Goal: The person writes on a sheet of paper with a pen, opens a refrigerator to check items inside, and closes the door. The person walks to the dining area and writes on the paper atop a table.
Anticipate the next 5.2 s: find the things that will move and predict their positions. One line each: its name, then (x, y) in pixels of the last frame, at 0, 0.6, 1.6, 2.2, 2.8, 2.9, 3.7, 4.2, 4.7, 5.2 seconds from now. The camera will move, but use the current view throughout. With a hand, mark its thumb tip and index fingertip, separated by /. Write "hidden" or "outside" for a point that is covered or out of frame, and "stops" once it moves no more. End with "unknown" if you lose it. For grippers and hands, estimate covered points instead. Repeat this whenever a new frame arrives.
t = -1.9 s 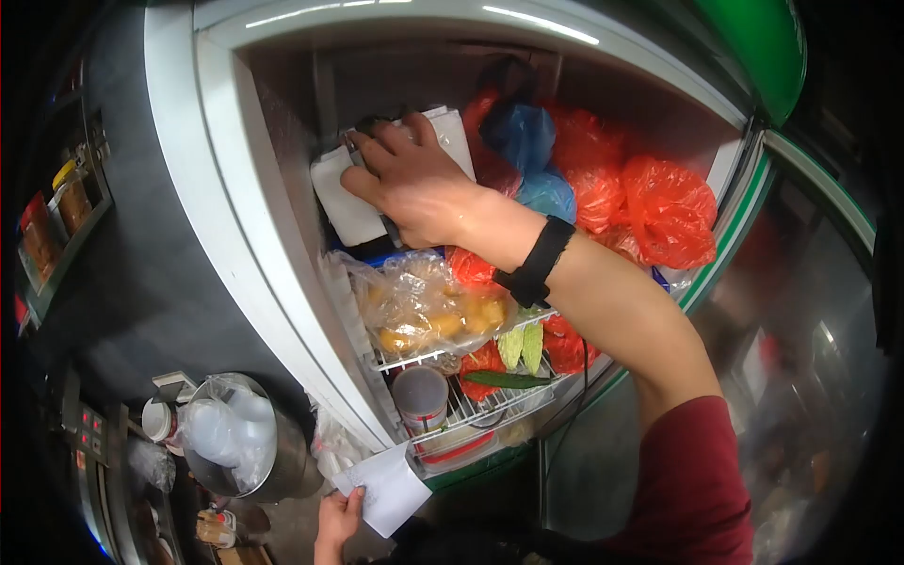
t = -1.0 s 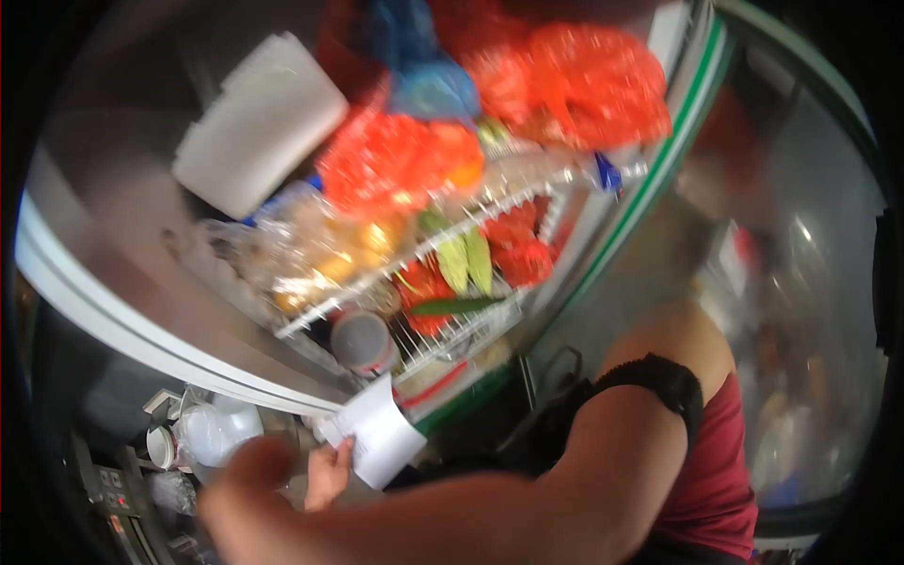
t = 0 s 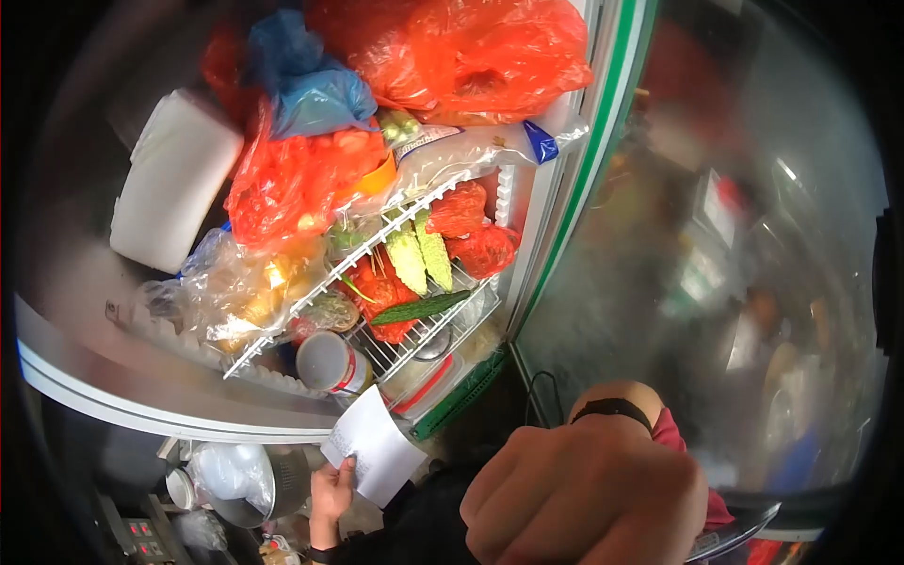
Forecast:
white sheet of paper with handwritten list: (373, 448) (374, 444) (368, 451) (391, 432) (377, 461) (374, 465) (367, 474) (367, 460) (365, 452) (358, 447)
black and silver pen: (713, 544) (473, 232) (421, 61) (588, 321) (493, 376) (469, 367) (378, 307) (460, 381) (396, 92) (420, 33)
plastic-wrapped pack of okra: (398, 127) (398, 127) (381, 71) (501, 281) (436, 341) (416, 332) (347, 277) stops
large red plastic bag: (508, 54) (508, 54) (508, 54) (508, 54) (508, 54) (508, 54) (508, 54) (508, 54) (508, 54) (512, 17)
left hand: (351, 461)/(351, 464) (351, 460)/(350, 459) (348, 469)/(344, 474) (368, 448)/(364, 448) (357, 473)/(356, 473) (353, 479)/(353, 482) (347, 490)/(346, 509) (345, 475)/(346, 484) (344, 473)/(346, 477) (337, 476)/(338, 478)
right hand: outside (427, 195)/(428, 179) (418, 52)/(411, 42) (551, 287)/(575, 268) (459, 348)/(480, 336) (435, 339)/(455, 326) (381, 302)/(382, 291) (403, 355)/(421, 345) (409, 92)/(396, 60) (428, 59)/(434, 21)

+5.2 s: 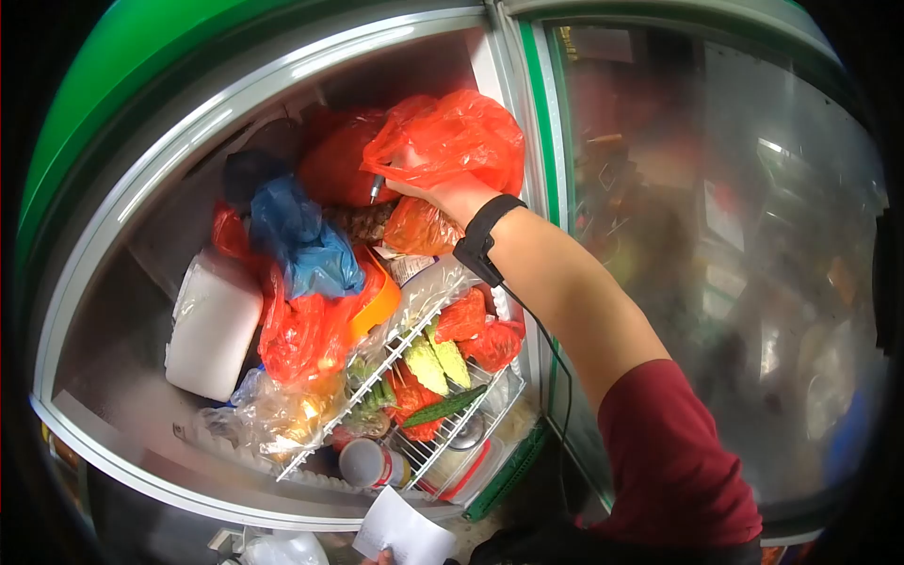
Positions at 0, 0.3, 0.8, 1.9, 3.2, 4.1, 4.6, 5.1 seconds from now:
white sheet of paper with handwritten list: (403, 531) (402, 527) (412, 522) (414, 526) (414, 542) (417, 540) (410, 552) (414, 543)
black and silver pen: (377, 185) (378, 189) (418, 196) (442, 311) (445, 372) (460, 341) (460, 307) (469, 346)
large red plastic bag: (449, 144) (445, 140) (469, 129) hidden (465, 224) stops
left hand: (385, 556)/(387, 558) (387, 551)/(394, 559) (391, 538)/(394, 546) (395, 542)/(395, 547) (396, 557)/outside (399, 555)/(399, 564) outside (396, 557)/outside
right hand: (390, 207)/(386, 171) (380, 205)/(382, 164) (407, 203)/(416, 152) (434, 301)/(438, 278) (457, 360)/(454, 349) (463, 343)/(458, 324) (467, 300)/(461, 293) (467, 342)/(467, 331)

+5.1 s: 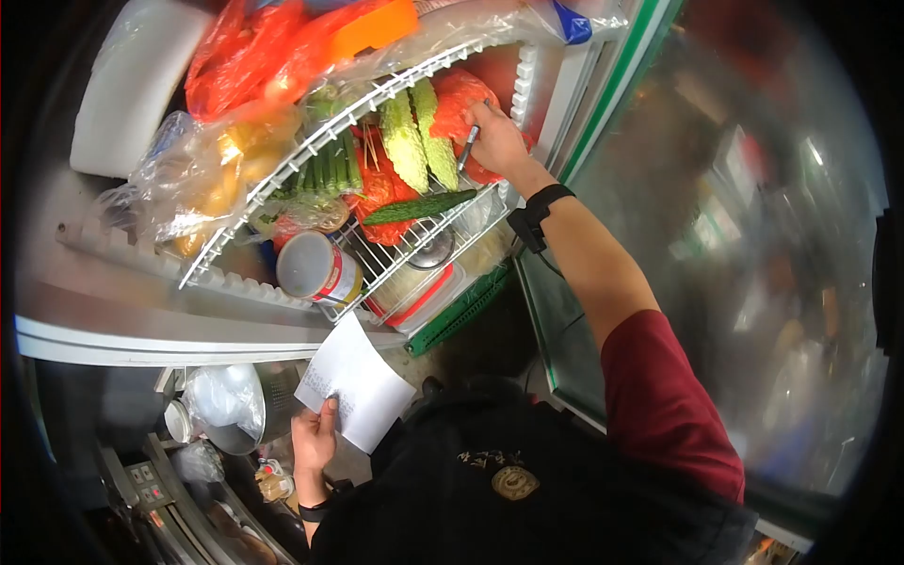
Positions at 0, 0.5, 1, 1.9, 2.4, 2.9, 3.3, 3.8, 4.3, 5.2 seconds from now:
white sheet of paper with handwritten list: (355, 383) (394, 361) (437, 410) (408, 493) (377, 450) (419, 492) (414, 507) (399, 503) (396, 493) (410, 488)
black and silver pen: (470, 140) (533, 259) (492, 439) (689, 534) (698, 508) (572, 550) (506, 552) (442, 554) (450, 553) (639, 545)
green-framed glass refrigerator door: (713, 226) (713, 226) (713, 226) (713, 226) (735, 279) (719, 313) (651, 308) (560, 208) (531, 191) (728, 277)
left hand: (332, 401)/(333, 412) (366, 371)/(363, 372) (408, 407)/(414, 397) (387, 481)/(385, 470) (351, 446)/(346, 433) (398, 480)/(391, 464) (395, 496)/(388, 481) (383, 491)/(379, 481) (378, 481)/(371, 471) (394, 480)/(384, 462)
right hand: (468, 134)/(474, 120) (519, 239)/(532, 244) (465, 431)/(468, 414) (697, 520)/(710, 506) (712, 490)/(723, 478) (583, 521)/(608, 538) (498, 524)/(543, 545) (421, 529)/(472, 542) (441, 530)/(481, 541) (645, 517)/(661, 521)

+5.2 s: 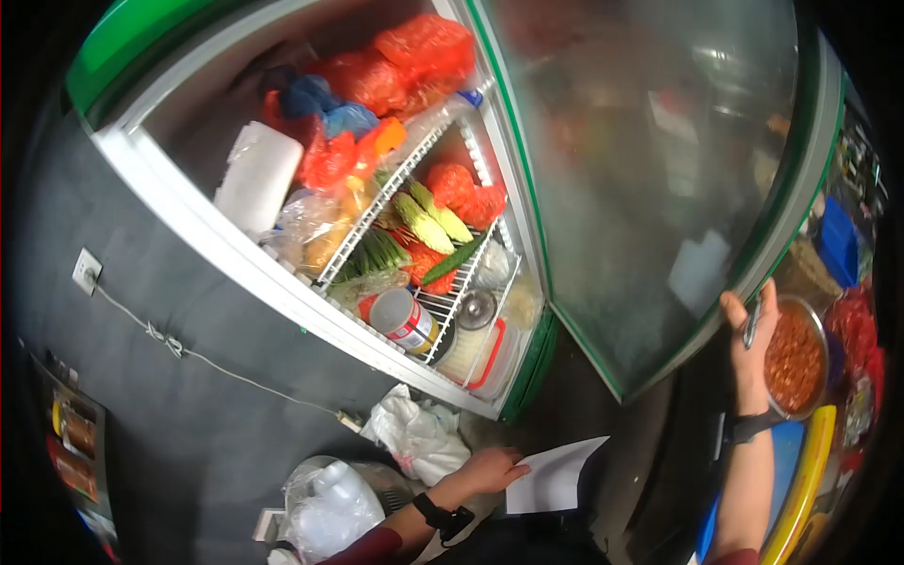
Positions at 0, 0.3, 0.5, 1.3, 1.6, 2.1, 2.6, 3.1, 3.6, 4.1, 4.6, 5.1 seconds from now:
white sheet of paper with handwritten list: (549, 476) (554, 480) (551, 489) (542, 432) (633, 427) (728, 523) (739, 428) (641, 261) (611, 201) (630, 135) (630, 101) (666, 80)
black and silver pen: (751, 321) (715, 355) (656, 394) (611, 440) (661, 491) outside (743, 487) (686, 298) (666, 222) (667, 147) (655, 113) (681, 92)
green-framed glass refrigerator door: (664, 162) (649, 150) (631, 177) (448, 233) stops
left hand: (530, 470)/(515, 467) (530, 474)/(516, 472) (523, 482)/(513, 481) (515, 432)/(520, 418) (610, 430)/(616, 423) (718, 518)/(720, 514) (716, 407)/(715, 405) (621, 260)/(624, 268) (593, 204)/(595, 217) (616, 130)/(618, 139) (615, 93)/(618, 98) (654, 71)/(658, 78)
right hand: (726, 294)/(742, 287) (688, 330)/(718, 326) (621, 365)/(664, 354) (596, 424)/(609, 413) (647, 477)/(658, 456) (712, 550)/(715, 543) (743, 454)/(740, 455) (670, 278)/(671, 287) (647, 215)/(648, 214) (651, 138)/(652, 142) (647, 106)/(652, 110) (677, 82)/(678, 88)

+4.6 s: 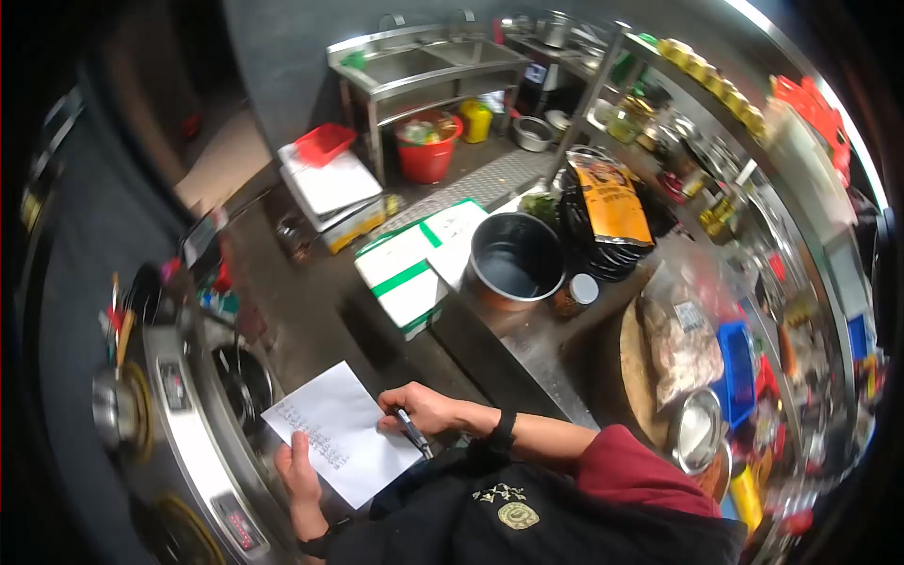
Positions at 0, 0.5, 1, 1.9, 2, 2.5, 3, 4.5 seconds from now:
white sheet of paper with handwritten list: (340, 434) (368, 284) (514, 336) (631, 359) (644, 350) (648, 333) stops
black and silver pen: (412, 432) (431, 321) (526, 407) (629, 426) (634, 412) (672, 379) (656, 367) (648, 368)
left hand: (298, 435)/(309, 431) (323, 265)/(338, 269) (494, 278)/(487, 289) (611, 341)/(616, 331) (624, 339)/(629, 314) (626, 325)/(626, 306) (625, 338)/(620, 324) (623, 338)/(620, 323)
right hand: (383, 424)/(394, 416) (407, 289)/(410, 296) (532, 366)/(528, 369) (640, 402)/(646, 403) (648, 392)/(653, 395) (674, 355)/(664, 343) (640, 341)/(642, 350) (637, 343)/(640, 357)

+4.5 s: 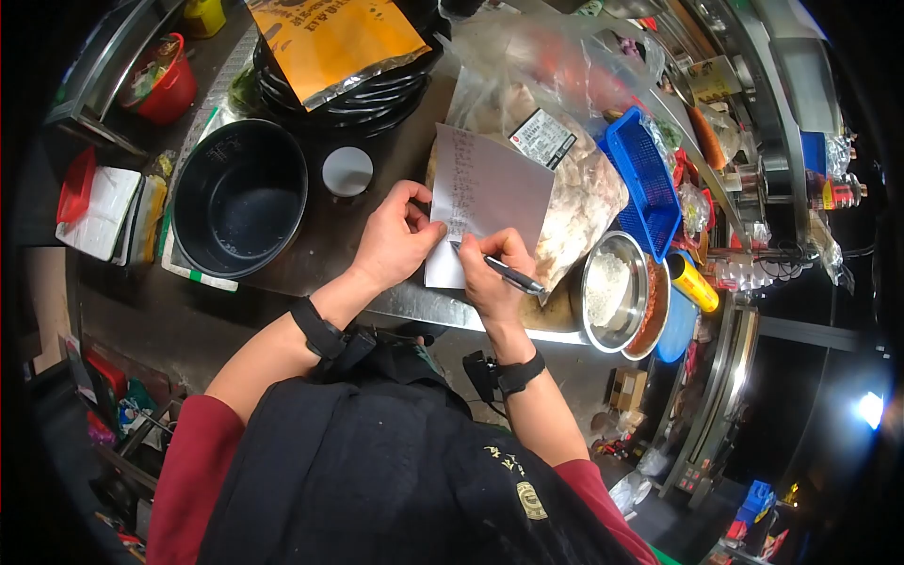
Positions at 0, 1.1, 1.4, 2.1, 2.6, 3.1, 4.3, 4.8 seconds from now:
right hand: (466, 234)/(481, 253) (470, 236)/(484, 255) (473, 234)/(486, 254) (483, 238)/(493, 256) stops

